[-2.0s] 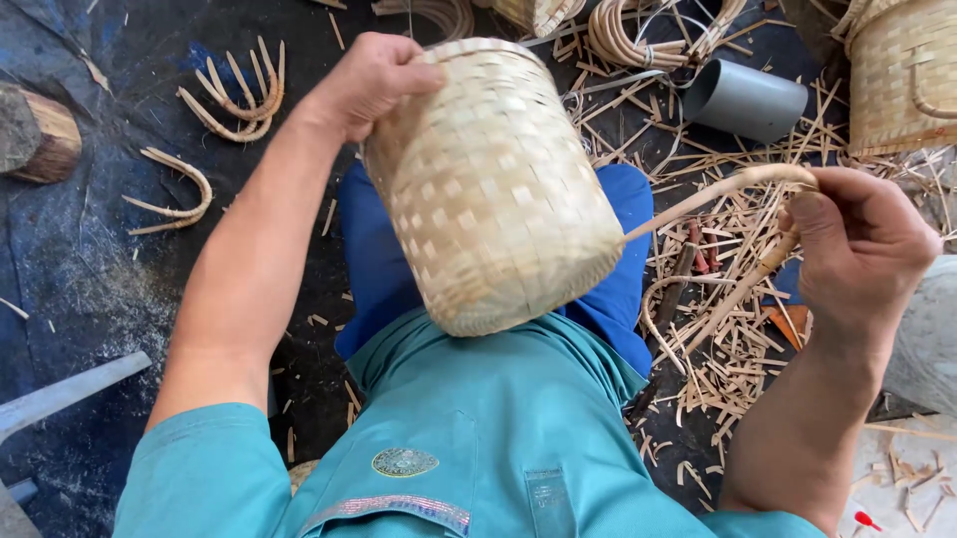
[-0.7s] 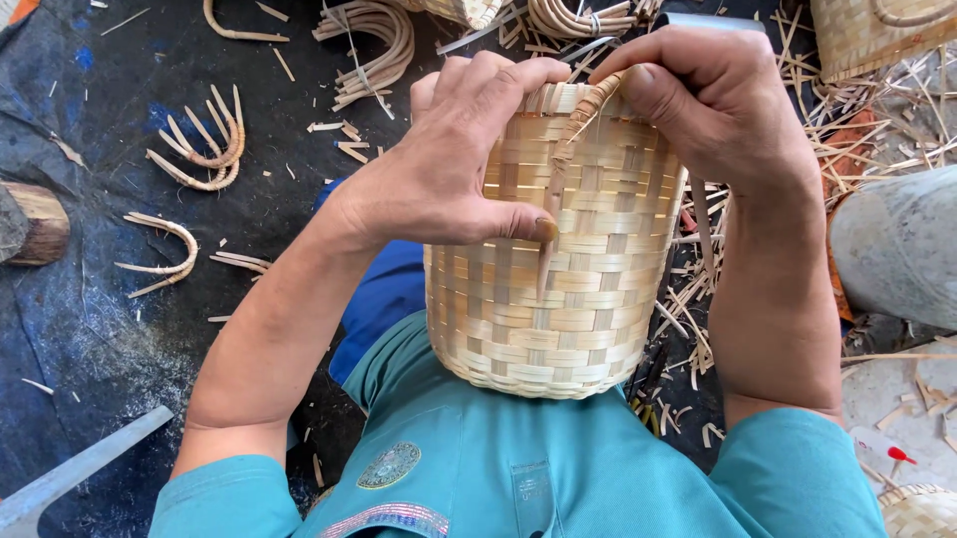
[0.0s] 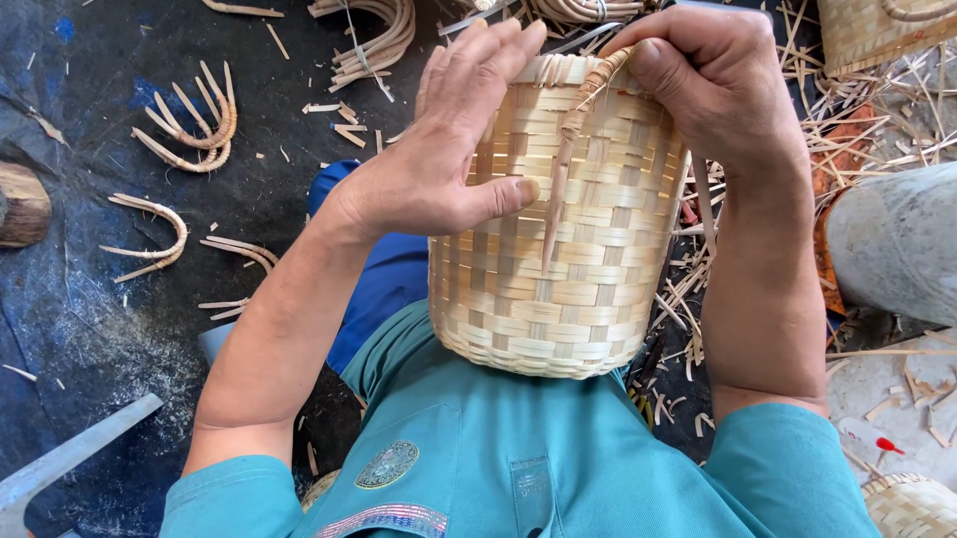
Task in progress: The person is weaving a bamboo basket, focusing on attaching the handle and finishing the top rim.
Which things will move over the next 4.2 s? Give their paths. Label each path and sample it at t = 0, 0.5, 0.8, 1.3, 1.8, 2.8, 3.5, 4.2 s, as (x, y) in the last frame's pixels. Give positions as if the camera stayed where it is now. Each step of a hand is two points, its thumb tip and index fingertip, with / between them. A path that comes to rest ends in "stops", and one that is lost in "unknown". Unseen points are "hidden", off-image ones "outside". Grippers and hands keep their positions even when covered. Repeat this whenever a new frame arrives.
U-shaped rattan handle: (616, 63) (604, 62) (604, 65) (598, 71) (605, 68) (634, 22) (665, 9) (644, 25)
left hand: (534, 204)/(523, 45) (540, 231)/(519, 46) (544, 244)/(507, 69) (544, 285)/(477, 168) (544, 284)/(481, 172) (555, 273)/(534, 212) (546, 270)/(523, 216) (556, 277)/(534, 218)
right hand: (626, 45)/(616, 48) (612, 47)/(608, 49) (623, 60)/(608, 58) (609, 59)/(604, 67) (617, 63)/(610, 69) (677, 3)/(642, 26) outside/(710, 15) outside/(683, 35)

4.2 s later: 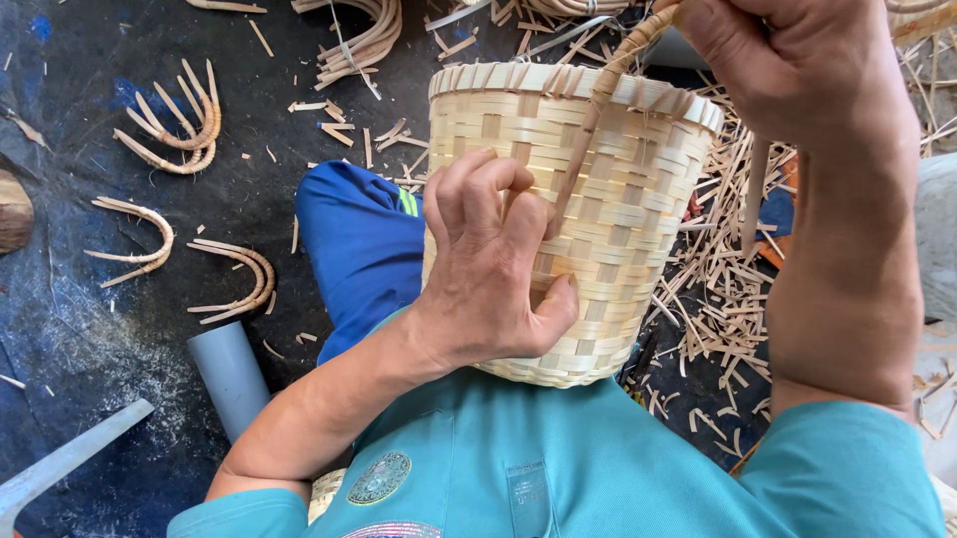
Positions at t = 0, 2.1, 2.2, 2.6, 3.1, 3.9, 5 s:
woven bamboo basket: (565, 224) (561, 227) (566, 229) (567, 226) (586, 227) (514, 222) (499, 222)
U-shaped rattan handle: (655, 27) hidden (605, 66) (631, 95) (676, 55) (535, 37) (488, 60)
left hand: (561, 283)/(541, 224) (569, 300)/(531, 269) (571, 303)/(529, 274) (573, 301)/(533, 271) (560, 283)/(523, 251) (474, 80)/(495, 63) (449, 70)/(461, 71)

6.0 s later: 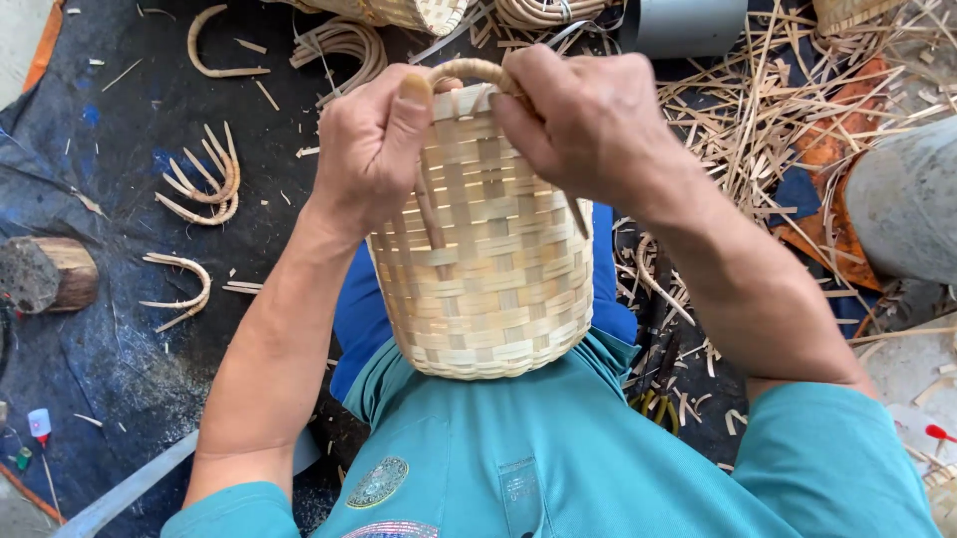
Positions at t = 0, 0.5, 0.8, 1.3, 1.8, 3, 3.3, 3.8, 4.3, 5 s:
U-shaped rattan handle: (470, 69) (424, 78) (419, 77) (400, 62) (386, 76) (407, 57) (388, 57) (375, 62) stops
left hand: (426, 88)/(445, 97) (366, 98)/(433, 103) (356, 88)/(437, 90) (331, 82)/(436, 99) (314, 97)/(426, 106) (331, 91)/(402, 56) (457, 207)/(421, 171) (521, 234)/(487, 206) (521, 234)/(485, 204) (521, 241)/(470, 211)
right hand: (498, 96)/(524, 93) (452, 96)/(471, 89) (446, 97)/(474, 98) (430, 81)/(449, 79) (414, 91)/(438, 88) (443, 71)/(463, 66) (417, 72)/(435, 76) (394, 70)/(413, 69) (393, 71)/(434, 76) (395, 85)/(440, 87)

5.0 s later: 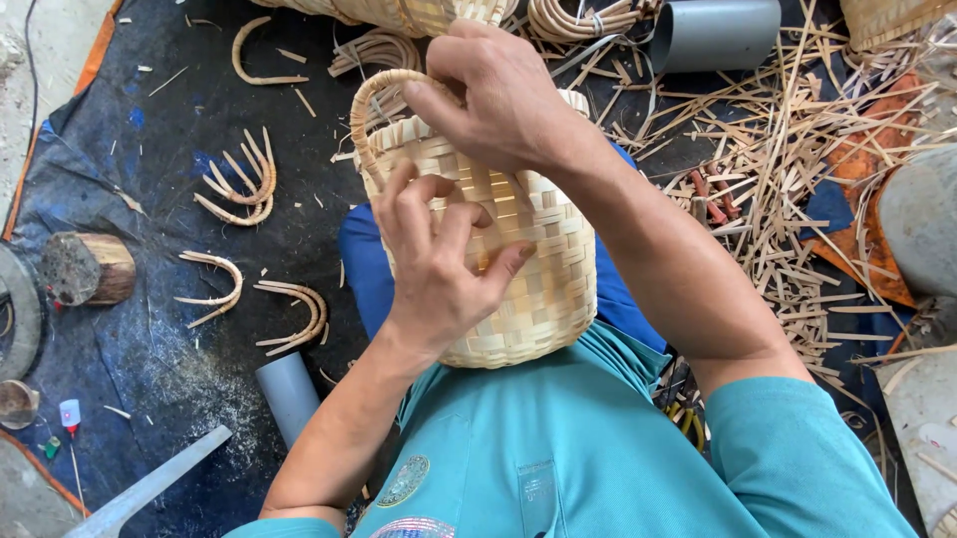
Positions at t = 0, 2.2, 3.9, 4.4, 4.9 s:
left hand: (531, 248)/(482, 217) (544, 252)/(503, 219) (554, 282)/(504, 240) (550, 280)/(503, 247) (544, 273)/(492, 246)
right hand: (412, 94)/(456, 97) (423, 88)/(423, 76) unknown

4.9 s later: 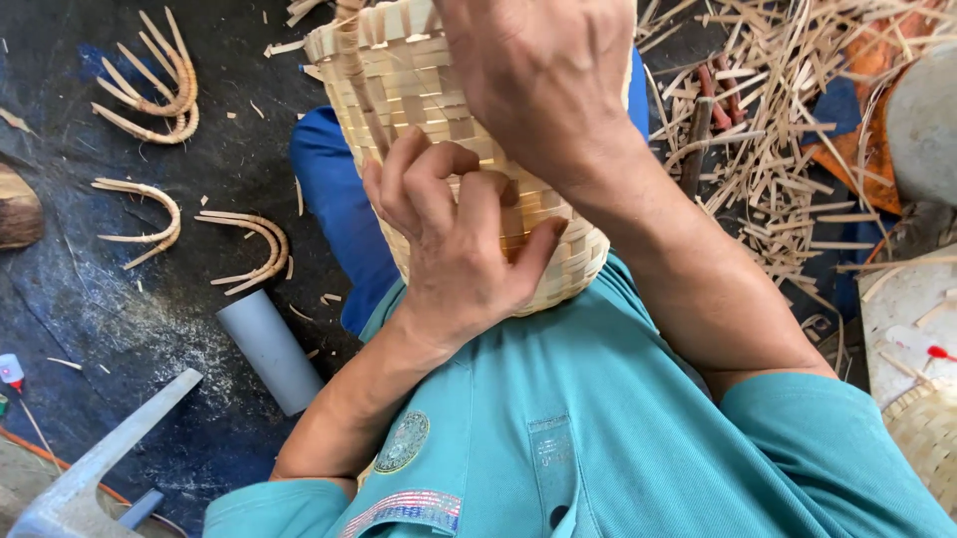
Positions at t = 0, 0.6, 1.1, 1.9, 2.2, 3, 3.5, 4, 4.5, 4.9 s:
woven bamboo basket: (478, 157) (466, 116) (569, 162) (534, 166) (527, 173) (525, 153) (509, 151) (497, 153) (497, 137) (505, 142)
U-shaped rattan handle: hidden outside (365, 212) (402, 237) (393, 247) (363, 217) (337, 181) (332, 186) (340, 183) (345, 190)
left hand: (555, 222)/(494, 190) outside/(347, 15) (361, 228)/(334, 156) (383, 208)/(376, 202) (378, 212)/(356, 203) (423, 251)/(380, 184) (437, 255)/(389, 243) (434, 256)/(384, 249) (445, 251)/(398, 244) (448, 255)/(400, 256)

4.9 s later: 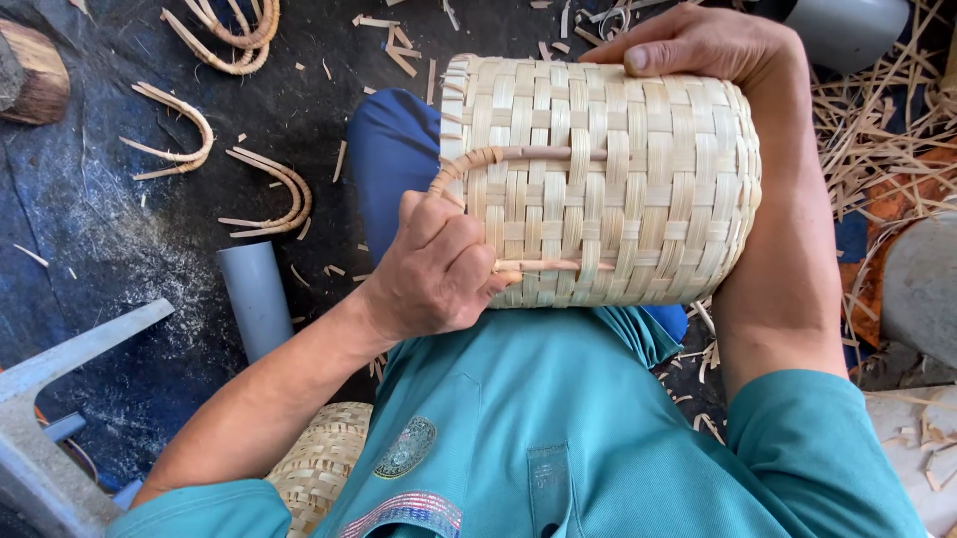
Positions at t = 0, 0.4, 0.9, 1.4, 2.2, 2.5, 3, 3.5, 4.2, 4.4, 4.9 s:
woven bamboo basket: (598, 184) (598, 180) (621, 180) (594, 188) (497, 185) (583, 117) (613, 203) (612, 211) stops
U-shaped rattan handle: (443, 185) (442, 186) (462, 229) (447, 178) (587, 43) (742, 68) (772, 226) (791, 252) (787, 242) (767, 247) (764, 281)
left hand: (523, 278)/(475, 265) (520, 276)/(481, 263) (504, 326)/(449, 173) (528, 298)/(519, 239) (551, 98)/outside (565, 205)/(520, 150) (584, 254)/(568, 173) (588, 275)/(582, 201) (606, 276)/(585, 206) (602, 277)/(580, 208) (598, 285)/(580, 218)
right hand: (628, 60)/(595, 49) (629, 75)/(590, 73) (668, 98)/(618, 93) (645, 78)/(615, 69) (632, 42)/outside (695, 51)/(693, 14) (752, 196)/(753, 172) (730, 241)/(766, 202) (748, 216)/(783, 208) (728, 214)/(755, 195) (714, 251)/(710, 224)

